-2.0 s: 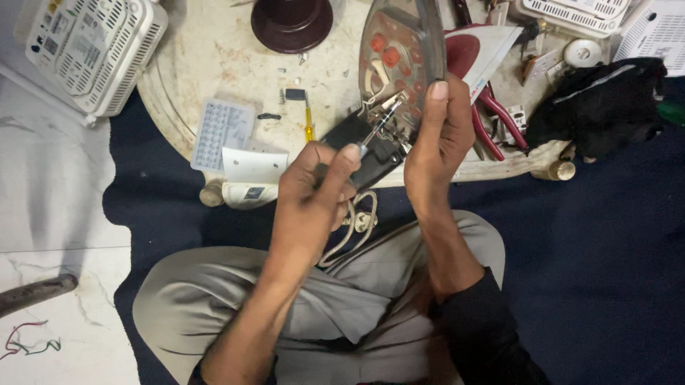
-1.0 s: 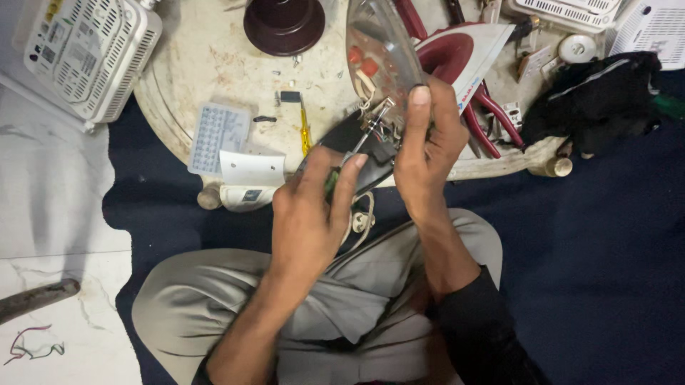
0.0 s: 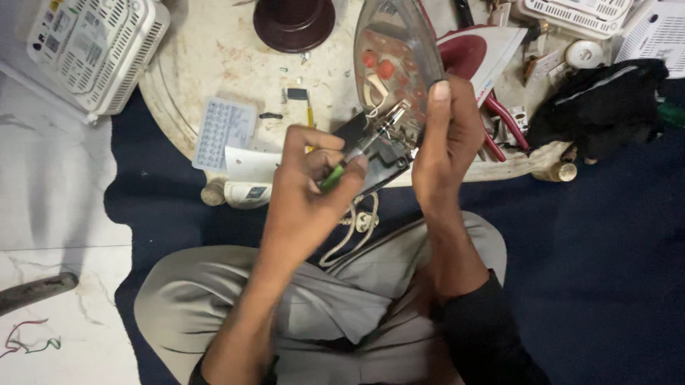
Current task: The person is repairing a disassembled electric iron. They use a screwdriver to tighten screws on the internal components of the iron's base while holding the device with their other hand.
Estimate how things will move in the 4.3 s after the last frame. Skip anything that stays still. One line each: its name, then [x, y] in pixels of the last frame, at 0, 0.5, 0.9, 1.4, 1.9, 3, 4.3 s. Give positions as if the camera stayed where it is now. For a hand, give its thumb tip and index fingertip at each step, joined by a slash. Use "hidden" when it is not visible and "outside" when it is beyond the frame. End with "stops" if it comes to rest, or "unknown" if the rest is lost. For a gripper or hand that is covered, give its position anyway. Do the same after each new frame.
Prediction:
disassembled iron base: [397, 66] [412, 63] [412, 61] [405, 66] [381, 80] [392, 78] [391, 75]
green-handled screwdriver: [350, 158] [370, 143] [375, 150] [376, 161] [374, 166] [370, 159] [365, 155]
left hand: [364, 158]/[338, 142] [365, 173]/[363, 121] [368, 177]/[361, 150] [371, 186]/[358, 170] [378, 195]/[360, 175] [365, 170]/[349, 181] [363, 166]/[346, 176]
right hand: [444, 90]/[423, 91] [459, 85]/[434, 87] [461, 82]/[432, 92] [455, 88]/[426, 95] [432, 78]/[408, 101] [438, 86]/[415, 106] [439, 82]/[416, 100]

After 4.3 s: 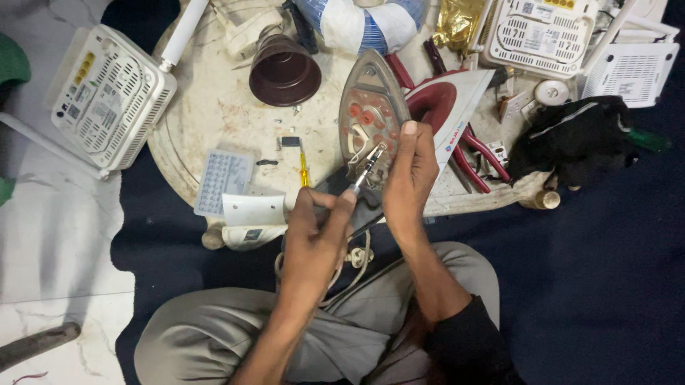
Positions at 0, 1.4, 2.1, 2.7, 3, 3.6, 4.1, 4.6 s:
disassembled iron base: [371, 123] [387, 119] [386, 115] [393, 113] [393, 113] [396, 112] stops
left hand: [352, 199]/[337, 209] [368, 208]/[347, 212] [349, 190]/[337, 203] [362, 201]/[344, 198] [358, 210]/[353, 194] [343, 207]/[356, 192] [357, 205]/[341, 193] [352, 210]/[329, 196]
right hand: [411, 127]/[394, 143] [425, 130]/[405, 143] [421, 133]/[405, 138] [435, 127]/[414, 139] [437, 129]/[414, 146] [440, 124]/[418, 146] [454, 123]/[428, 126] [455, 124]/[428, 123]

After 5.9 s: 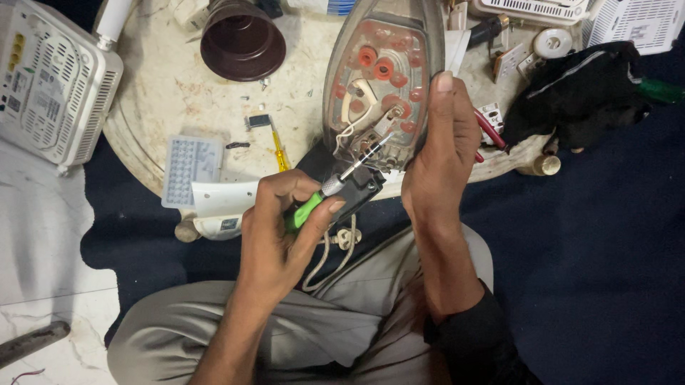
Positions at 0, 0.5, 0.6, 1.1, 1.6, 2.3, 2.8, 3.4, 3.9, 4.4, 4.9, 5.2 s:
disassembled iron base: [382, 78] [383, 78] [384, 77] [392, 74] [396, 75] [400, 75] [400, 76] [398, 77] [397, 77] [390, 80] [396, 79] [389, 80]
green-handled screwdriver: [332, 186] [328, 179] [328, 178] [321, 181] [322, 193] [318, 187] [322, 187] [321, 187] [319, 183] [313, 185] [318, 183] [313, 186]
left hand: [334, 205]/[305, 183] [326, 195]/[308, 183] [327, 194]/[308, 182] [322, 196]/[302, 188] [329, 208]/[303, 197] [326, 200]/[301, 193] [324, 204]/[307, 193] [325, 203]/[306, 189] [322, 197]/[302, 194] [317, 196]/[297, 197] [322, 196]/[304, 203] [313, 187]/[299, 208]
right hand: [449, 89]/[413, 103] [451, 85]/[411, 94] [451, 87]/[411, 95] [457, 84]/[418, 81] [461, 82]/[425, 68] [464, 81]/[428, 64] [464, 81]/[425, 75] [460, 86]/[427, 105] [452, 93]/[422, 110] [449, 85]/[419, 101] [459, 86]/[435, 78] [446, 87]/[420, 113]

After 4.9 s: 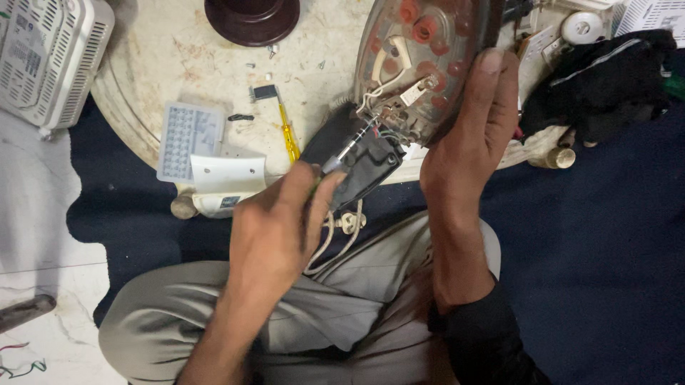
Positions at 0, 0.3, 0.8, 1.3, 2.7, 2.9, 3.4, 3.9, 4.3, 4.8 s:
disassembled iron base: [424, 53] [419, 53] [431, 53] [432, 52] [436, 59] [432, 58] [435, 63] [437, 66] [434, 68] [424, 69]
green-handled screwdriver: [330, 166] [323, 168] [334, 159] [338, 162] [340, 164] [335, 166] [343, 165] [345, 164] [345, 160] [344, 158]
left hand: [333, 180]/[313, 186] [324, 170]/[306, 191] [332, 177]/[319, 151] [341, 174]/[333, 152] [340, 179]/[326, 177] [335, 170]/[322, 183] [347, 184]/[330, 169] [343, 179]/[329, 169] [338, 175]/[331, 165] [321, 162]/[327, 175]
right hand: [495, 66]/[467, 55] [484, 66]/[448, 93] [499, 67]/[484, 27] [496, 68]/[473, 41] [511, 59]/[475, 42] [510, 65]/[474, 51] [516, 61]/[477, 51] [520, 60]/[482, 45] [518, 52]/[483, 49] [497, 53]/[459, 66]

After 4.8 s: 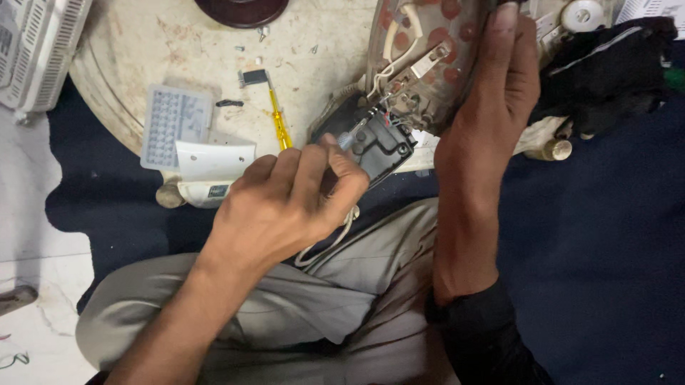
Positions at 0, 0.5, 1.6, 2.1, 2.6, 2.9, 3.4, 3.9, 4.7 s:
disassembled iron base: [428, 48] [438, 45] [436, 42] [432, 46] [430, 45] [429, 45] [437, 44] [440, 41] [436, 37]
green-handled screwdriver: [342, 142] [345, 139] [339, 153] [336, 153] [337, 154] [336, 152] [333, 154] [335, 155] [332, 149]
left hand: [319, 146]/[325, 160] [331, 165]/[332, 142] [337, 171]/[320, 149] [332, 167]/[320, 152] [333, 169]/[319, 153] [335, 167]/[320, 151] [332, 170]/[321, 150] [341, 167]/[321, 150] [339, 156]/[314, 161]
right hand: [507, 31]/[466, 45] [519, 28]/[473, 38] [536, 44]/[496, 24] [533, 38]/[489, 15] [535, 37]/[492, 13] [533, 40]/[484, 18] [533, 44]/[494, 27] [523, 50]/[481, 43] [504, 52]/[466, 76]

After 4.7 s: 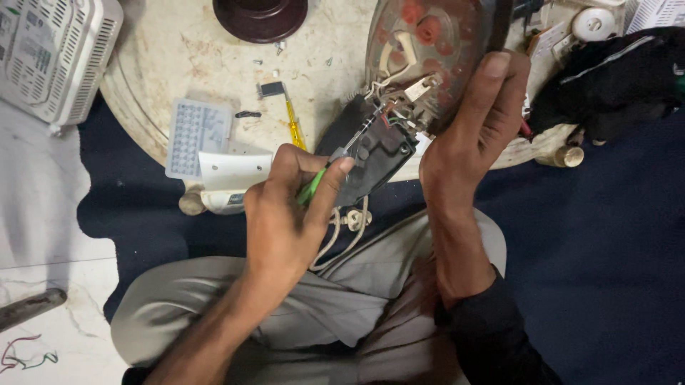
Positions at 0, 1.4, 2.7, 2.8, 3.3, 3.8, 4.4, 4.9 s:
left hand: [343, 165]/[320, 169] [343, 175]/[321, 160] [323, 150]/[346, 177] [326, 151]/[344, 175] [346, 178]/[327, 162] [342, 172]/[328, 156] [316, 182]/[336, 155] [322, 183]/[339, 151]
right hand: [496, 67]/[463, 89] [509, 53]/[470, 43] [480, 87]/[517, 44] [508, 70]/[504, 36] [522, 65]/[492, 35] [526, 60]/[492, 34] [527, 61]/[493, 48] [521, 64]/[480, 58]

